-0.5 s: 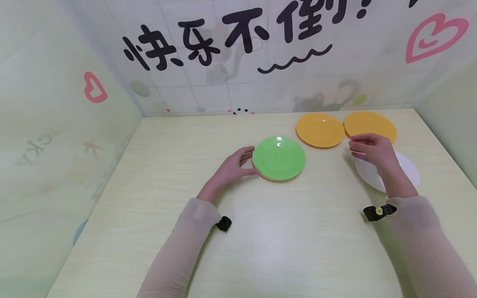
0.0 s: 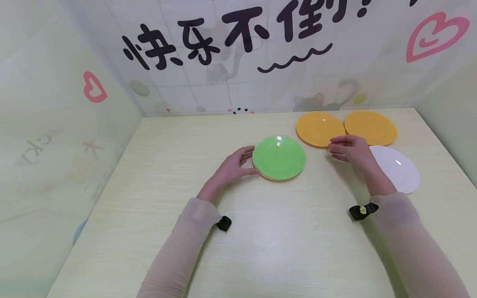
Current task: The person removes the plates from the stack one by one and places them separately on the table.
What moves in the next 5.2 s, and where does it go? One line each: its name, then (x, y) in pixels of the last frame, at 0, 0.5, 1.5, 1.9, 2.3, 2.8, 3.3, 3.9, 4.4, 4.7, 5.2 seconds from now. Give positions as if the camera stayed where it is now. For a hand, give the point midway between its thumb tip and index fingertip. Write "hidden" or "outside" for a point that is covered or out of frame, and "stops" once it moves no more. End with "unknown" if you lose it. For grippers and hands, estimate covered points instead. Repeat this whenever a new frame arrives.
green plate: (279, 158) (279, 158) (286, 156) (305, 152) (331, 152) (340, 161) (335, 168) (334, 168) (332, 169) stops
right hand: (322, 143) (302, 151) (302, 151) (322, 146) (349, 148) (359, 155) (352, 160) (348, 159) (344, 158) (341, 157) (336, 154)

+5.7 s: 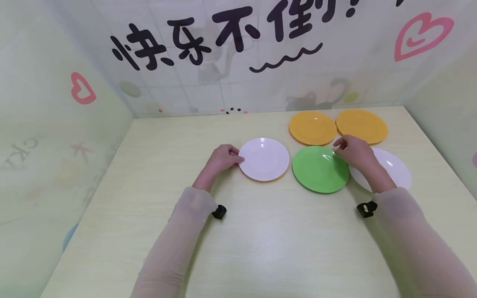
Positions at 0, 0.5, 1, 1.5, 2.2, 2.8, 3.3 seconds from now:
white plate: (264, 159) (264, 158) (264, 158) (259, 157) (251, 127) (253, 122) (256, 124)
left hand: (235, 157) (235, 157) (234, 157) (230, 152) (224, 132) (231, 129) (234, 133)
right hand: (328, 149) (307, 145) (280, 154) (272, 160) stops

